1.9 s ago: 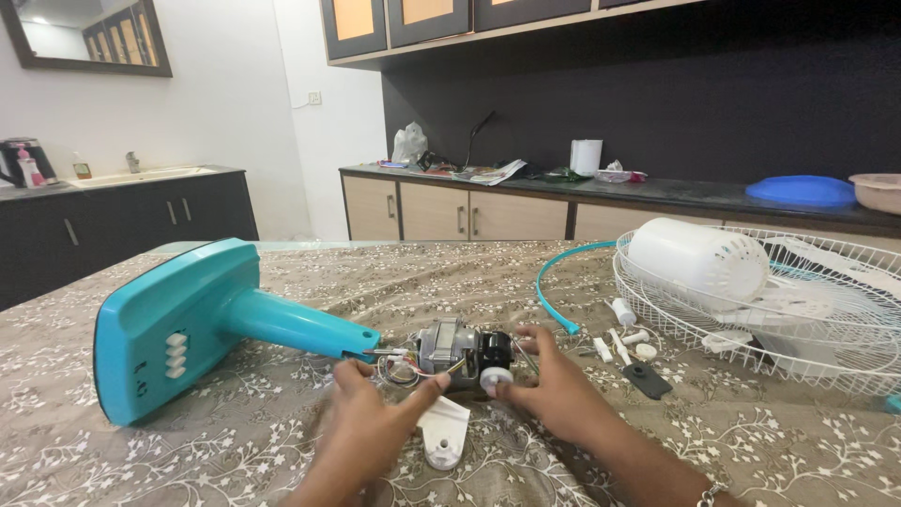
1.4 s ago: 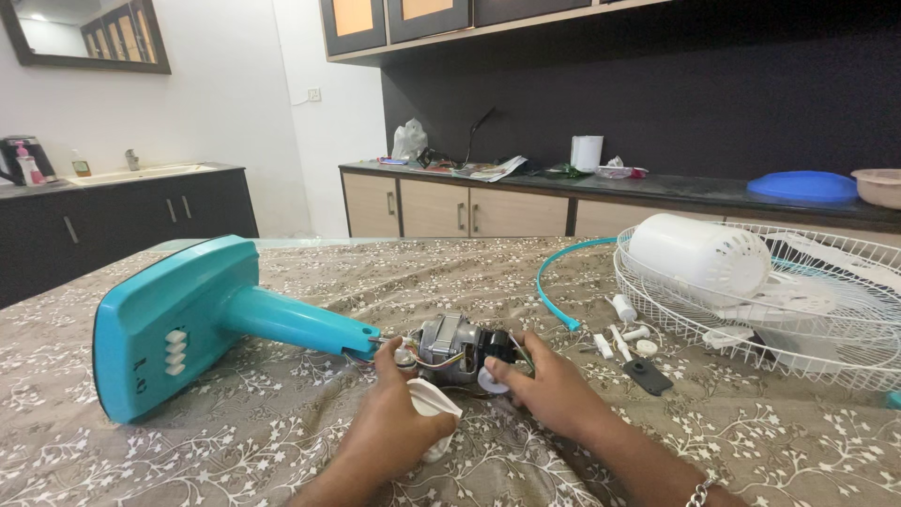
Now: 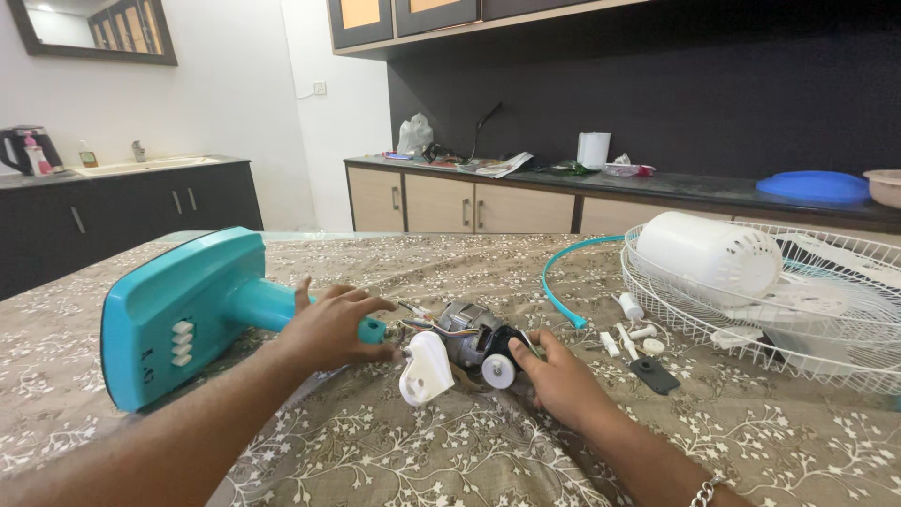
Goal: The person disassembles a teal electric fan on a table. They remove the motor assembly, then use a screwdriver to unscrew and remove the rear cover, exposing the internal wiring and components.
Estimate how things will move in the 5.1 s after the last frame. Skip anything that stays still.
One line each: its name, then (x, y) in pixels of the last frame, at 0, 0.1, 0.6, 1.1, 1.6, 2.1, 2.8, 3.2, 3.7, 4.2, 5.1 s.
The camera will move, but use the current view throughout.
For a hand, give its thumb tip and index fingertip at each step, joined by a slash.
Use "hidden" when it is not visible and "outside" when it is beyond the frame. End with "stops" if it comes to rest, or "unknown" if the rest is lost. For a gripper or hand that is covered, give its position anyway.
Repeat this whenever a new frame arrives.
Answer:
left hand: (396, 362)/(392, 310) (400, 361)/(400, 319) (388, 360)/(387, 343) (387, 340)/(391, 331) (459, 369)/(455, 335) (451, 402)/(449, 386) (491, 383)/(461, 343) (491, 370)/(463, 340) (474, 351)/(463, 303) (482, 422)/(461, 305) (476, 391)/(449, 288)
right hand: (512, 342)/(522, 345) (513, 343)/(521, 346) (507, 344)/(521, 345) (508, 344)/(520, 345) (502, 344)/(513, 356) (502, 341)/(516, 339) (505, 344)/(512, 353) (500, 349)/(507, 358) (506, 346)/(499, 358) (521, 334)/(504, 357) (514, 346)/(509, 365)

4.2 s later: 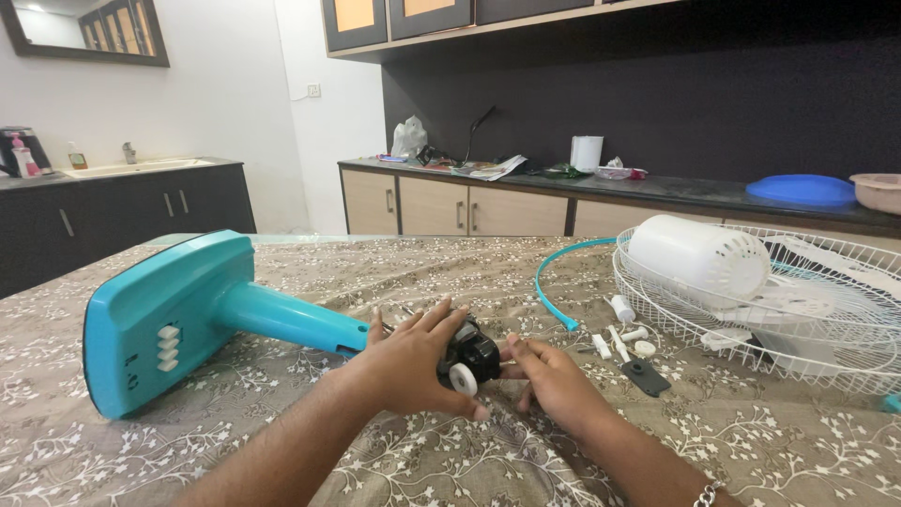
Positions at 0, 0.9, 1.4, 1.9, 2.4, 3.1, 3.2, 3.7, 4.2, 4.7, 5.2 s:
fan motor assembly with white bracket: (465, 349) (456, 342) (448, 346) (375, 332) (372, 309) (465, 340) (464, 341) (448, 349) (452, 344) (473, 327) (474, 328)
green screwdriver: (515, 356) (523, 353) (521, 356) (522, 359) (521, 358) (522, 355) (523, 354) (515, 348) (506, 342) (529, 365) (550, 386)
left hand: (475, 425)/(455, 308) (469, 394)/(444, 291) (468, 394)/(435, 311) (408, 384)/(343, 284) (412, 361)/(345, 261) (500, 374)/(430, 295) (496, 380)/(435, 295) (387, 371)/(350, 368) (395, 380)/(368, 344) (433, 344)/(394, 319) (431, 357)/(392, 320)
right hand: (515, 337)/(498, 360) (507, 349)/(503, 368) (500, 354)/(501, 371) (497, 359)/(496, 371) (496, 358)/(495, 372) (511, 348)/(498, 361) (503, 351)/(502, 370) (444, 394)/(489, 325) (474, 332)/(486, 334) (510, 308)/(495, 333) (516, 314)/(499, 334)

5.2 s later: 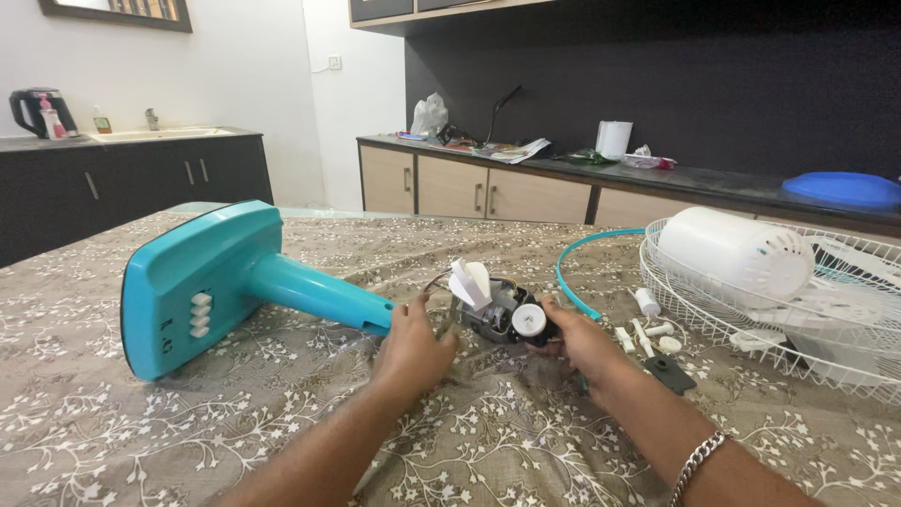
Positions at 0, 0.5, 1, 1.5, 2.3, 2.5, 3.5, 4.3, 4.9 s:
fan motor assembly with white bracket: (501, 311) (501, 308) (497, 315) (501, 314) (497, 315) (494, 314) (468, 322) (462, 326) (464, 318)
green screwdriver: (577, 375) hidden hidden hidden (560, 317) (561, 322) (528, 372) (496, 352) (518, 337)
left hand: (457, 338)/(418, 299) (464, 327)/(421, 297) (483, 275)/(446, 249) (492, 279)/(461, 276) (462, 304)/(440, 280) (430, 298)/(418, 295) (372, 320)/(369, 325) (305, 299)/(297, 312) (334, 309)/(299, 323)
right hand: (546, 299)/(526, 318) (542, 299)/(524, 320) (541, 305)/(532, 325) (543, 302)/(528, 323) (538, 308)/(526, 332) (530, 314)/(523, 335) (498, 395)/(491, 347) (454, 369)/(463, 358) (484, 348)/(497, 345)

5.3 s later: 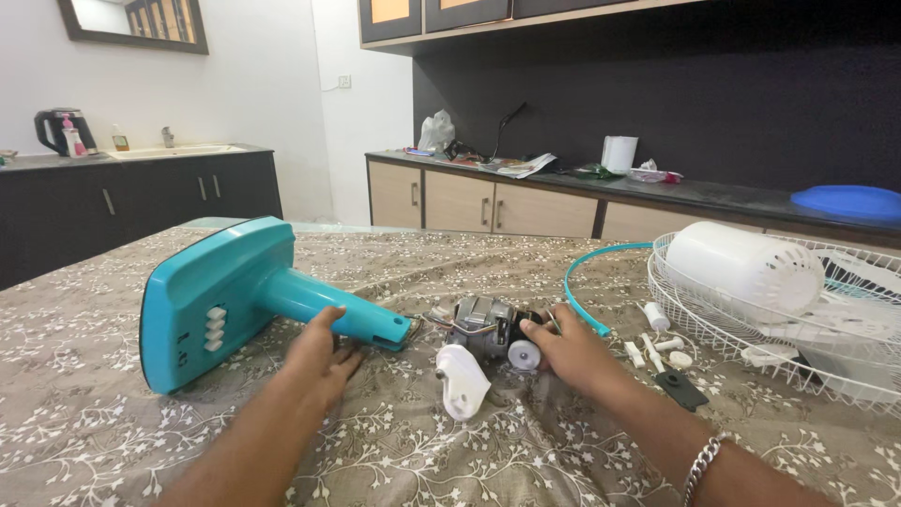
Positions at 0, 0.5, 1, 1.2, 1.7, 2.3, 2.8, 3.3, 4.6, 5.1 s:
teal fan base with neck and black underside: (241, 299) (236, 303) (271, 309) (269, 289) (279, 303) (317, 342) (384, 364) (498, 407) (548, 380) (511, 360)
fan motor assembly with white bracket: (489, 327) (480, 315) (478, 309) (478, 319) (487, 312) (456, 302) (455, 294) hidden (458, 284) (398, 276)
green screwdriver: (553, 324) (535, 293) (528, 283) (528, 282) (509, 334) (496, 312) (637, 350) hidden hidden hidden
left hand: (341, 311)/(333, 328) (337, 307)/(339, 319) (387, 366)/(374, 383) (344, 305)/(324, 310) (251, 309)/(219, 272) (287, 311)/(244, 280) (389, 335)/(378, 316) (644, 327)/(603, 323) (460, 315)/(442, 287) (416, 300)/(377, 280)
right hand: (526, 324)/(540, 331) (510, 291)/(519, 297) (507, 293)/(510, 280) (493, 293)/(527, 280) (472, 386)/(512, 326) (472, 324)/(472, 318) (570, 285)/(569, 306) (551, 416)/(537, 381) (670, 394)/(645, 320) (622, 359)/(619, 300)

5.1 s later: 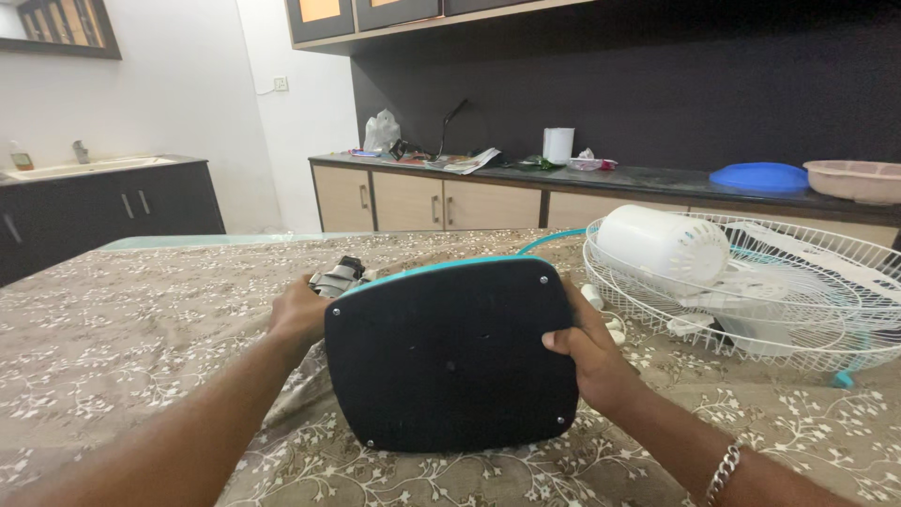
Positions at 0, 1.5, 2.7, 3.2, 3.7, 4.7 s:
teal fan base with neck and black underside: (450, 355) (452, 332) stops
fan motor assembly with white bracket: (338, 279) (315, 312) stops
green screwdriver: hidden (643, 226) (643, 328) (659, 322) (649, 328) (628, 336)
small black plastic plate: (613, 363) (613, 363) (613, 363) (666, 375) stops
left hand: (357, 302)/(316, 285) (396, 318)/(374, 316) (386, 321)/(367, 330) stops
right hand: (555, 343)/(553, 285) (655, 194)/(650, 174) (649, 354)/(621, 344) (656, 348)/(644, 342) (657, 354)/(634, 335) (614, 361)/(619, 356)

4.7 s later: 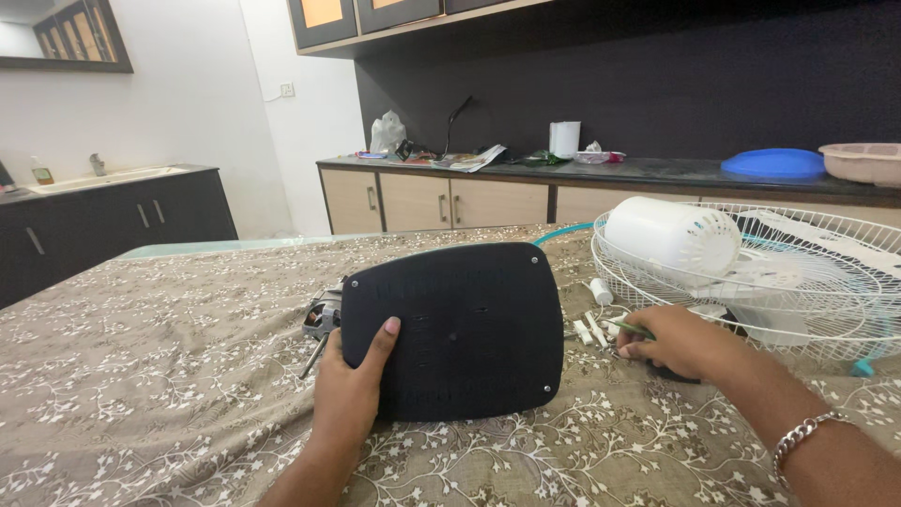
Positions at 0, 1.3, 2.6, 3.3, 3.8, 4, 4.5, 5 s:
teal fan base with neck and black underside: (452, 332) (451, 333) (454, 333) (451, 332) (451, 332) (452, 332) (476, 326) (475, 341)
green screwdriver: (635, 330) (636, 319) (660, 306) (658, 302) (645, 321) (640, 315) (578, 248) (462, 281)
left hand: (394, 323)/(377, 333) (391, 323)/(376, 335) (393, 324)/(378, 333) (391, 323)/(376, 331) (392, 323)/(377, 333) (392, 322)/(378, 332) (404, 327)/(391, 322) (404, 290)/(400, 255)
right hand: (622, 355)/(626, 350) (627, 342)/(621, 337) (638, 324)/(634, 318) (640, 329)/(635, 323) (633, 350)/(623, 334) (627, 339)/(621, 328) (563, 239)/(547, 213) (433, 302)/(437, 274)

